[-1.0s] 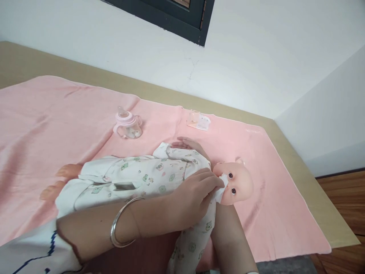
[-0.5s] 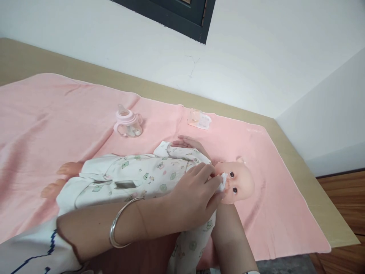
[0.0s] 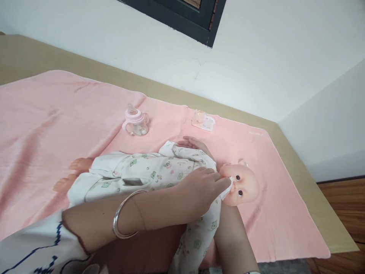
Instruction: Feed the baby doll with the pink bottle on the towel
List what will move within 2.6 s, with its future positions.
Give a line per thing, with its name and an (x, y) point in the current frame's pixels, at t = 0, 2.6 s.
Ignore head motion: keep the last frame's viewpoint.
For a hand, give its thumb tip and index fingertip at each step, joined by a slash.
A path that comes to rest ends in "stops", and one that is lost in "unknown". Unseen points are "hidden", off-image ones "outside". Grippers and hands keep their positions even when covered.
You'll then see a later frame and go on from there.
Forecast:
baby doll in white pajamas: (171, 174) (171, 192)
small white tissue: (228, 189) (152, 140)
left hand: (203, 192)/(223, 193) (220, 175)/(217, 167)
right hand: (189, 140)/(184, 138) (244, 173)/(234, 169)

